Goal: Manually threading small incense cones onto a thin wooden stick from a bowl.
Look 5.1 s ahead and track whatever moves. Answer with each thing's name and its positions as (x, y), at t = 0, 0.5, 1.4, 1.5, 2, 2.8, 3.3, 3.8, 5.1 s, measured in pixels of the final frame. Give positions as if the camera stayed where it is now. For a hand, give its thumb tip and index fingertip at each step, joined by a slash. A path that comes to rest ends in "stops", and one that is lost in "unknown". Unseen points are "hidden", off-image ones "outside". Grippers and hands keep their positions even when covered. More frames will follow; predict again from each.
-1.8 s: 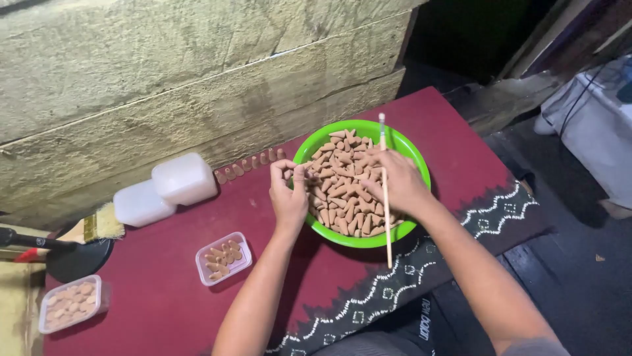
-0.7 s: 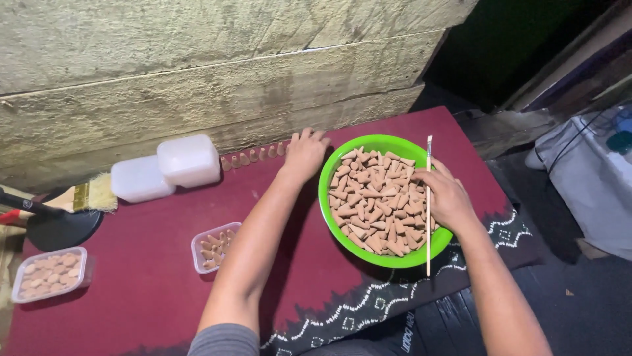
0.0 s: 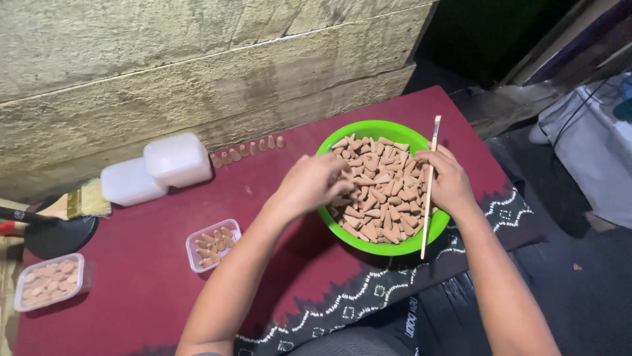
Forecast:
thin wooden paintbrush: (430, 188) (449, 229) (334, 248) (313, 236) (273, 208) (260, 223) (258, 226) (256, 228) (256, 232)
green bowl of incense cones: (384, 188) (380, 192) (377, 175) stops
small brown incense cone: hidden hidden (204, 183) (190, 192) (187, 197) (186, 199) (185, 201) (181, 206) (180, 204)
left hand: (352, 189)/(349, 174) (335, 206)/(340, 195) (209, 186)/(215, 178) (195, 197)/(198, 186) (193, 203)/(193, 191) (192, 202)/(193, 190) (188, 203)/(192, 191) stops
right hand: (426, 166)/(415, 161) (439, 195)/(431, 190) (295, 225)/(283, 217) (272, 218)/(262, 212) (241, 201)/(233, 199) (229, 214)/(222, 212) (228, 218)/(219, 216) (223, 223)/(215, 220) (223, 227)/(214, 223)

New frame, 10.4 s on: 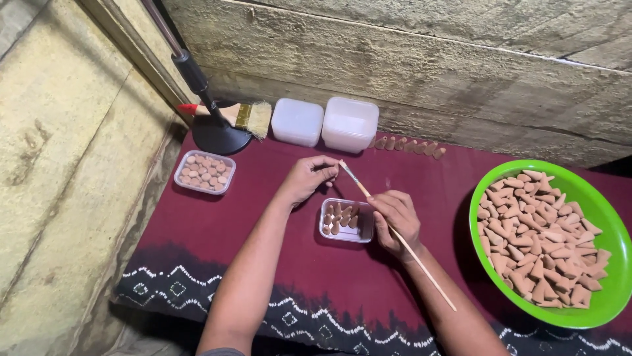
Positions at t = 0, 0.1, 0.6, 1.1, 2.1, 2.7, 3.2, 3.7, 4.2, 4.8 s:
thin wooden paintbrush: (398, 235) (400, 239) (399, 235) (402, 240) (401, 238) (402, 240) (396, 237) (394, 237) (396, 236) (416, 215)
left hand: (337, 170)/(340, 164) (338, 167)/(341, 161) (336, 168)/(340, 162) (337, 168)/(340, 161) (335, 166)/(339, 159) (335, 166)/(339, 159) (331, 161)/(333, 155) (330, 157)/(331, 159) (327, 157)/(328, 161) (330, 164)/(328, 150)
right hand: (375, 213)/(369, 201) (371, 215)/(364, 205) (377, 212)/(371, 201) (373, 216)/(364, 207) (373, 216)/(364, 207) (376, 215)/(366, 206) (371, 214)/(363, 205) (369, 215)/(362, 205) (371, 211)/(364, 203) (392, 192)/(381, 187)

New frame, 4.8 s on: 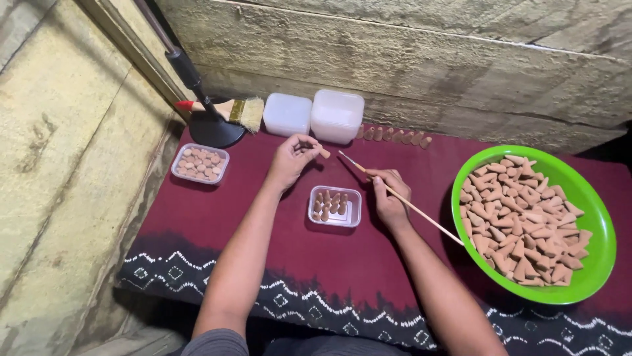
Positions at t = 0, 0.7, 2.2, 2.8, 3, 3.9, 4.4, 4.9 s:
thin wooden paintbrush: (401, 198) (405, 196) (411, 197) (531, 318) (578, 314) (570, 312) stops
small brown incense cone: (323, 152) (341, 212) (333, 205) hidden hidden hidden hidden hidden
left hand: (319, 152)/(317, 139) (344, 211)/(345, 207) (331, 204)/(324, 215) (432, 235)/(441, 233) (514, 278)/(521, 278) (485, 176)/(486, 170) (479, 173)/(481, 175) (509, 177)/(505, 175)
right hand: (377, 176)/(367, 172) (381, 176)/(371, 173) (394, 172)/(382, 166) (515, 284)/(505, 274) (555, 296)/(566, 287) (558, 296)/(553, 285) stops

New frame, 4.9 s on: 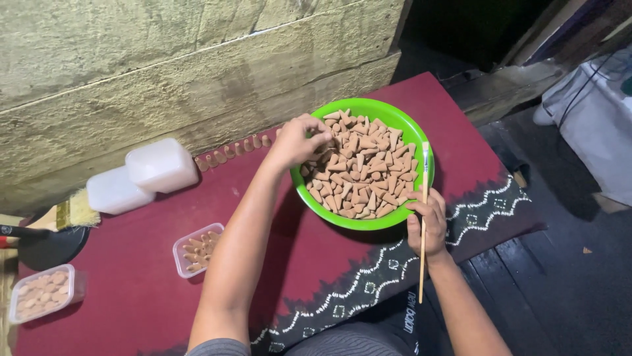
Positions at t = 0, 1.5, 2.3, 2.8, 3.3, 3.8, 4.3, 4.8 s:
thin wooden paintbrush: (424, 222) (424, 224) (401, 235) (250, 206) (252, 208) (234, 215) (236, 219) (233, 221)
small brown incense cone: hidden (373, 129) (208, 180) (169, 199) (170, 201) (174, 200) (173, 203) (173, 197)
left hand: (331, 138)/(329, 137) (375, 131)/(370, 130) (204, 179)/(205, 171) (167, 198)/(165, 191) (172, 203)/(169, 195) stops
right hand: (410, 214)/(406, 206) (410, 215)/(406, 207) (388, 217)/(370, 197) (216, 202)/(210, 203) (221, 198)/(216, 196) (206, 210)/(196, 206) (205, 219)/(199, 218) (205, 215)/(197, 212)

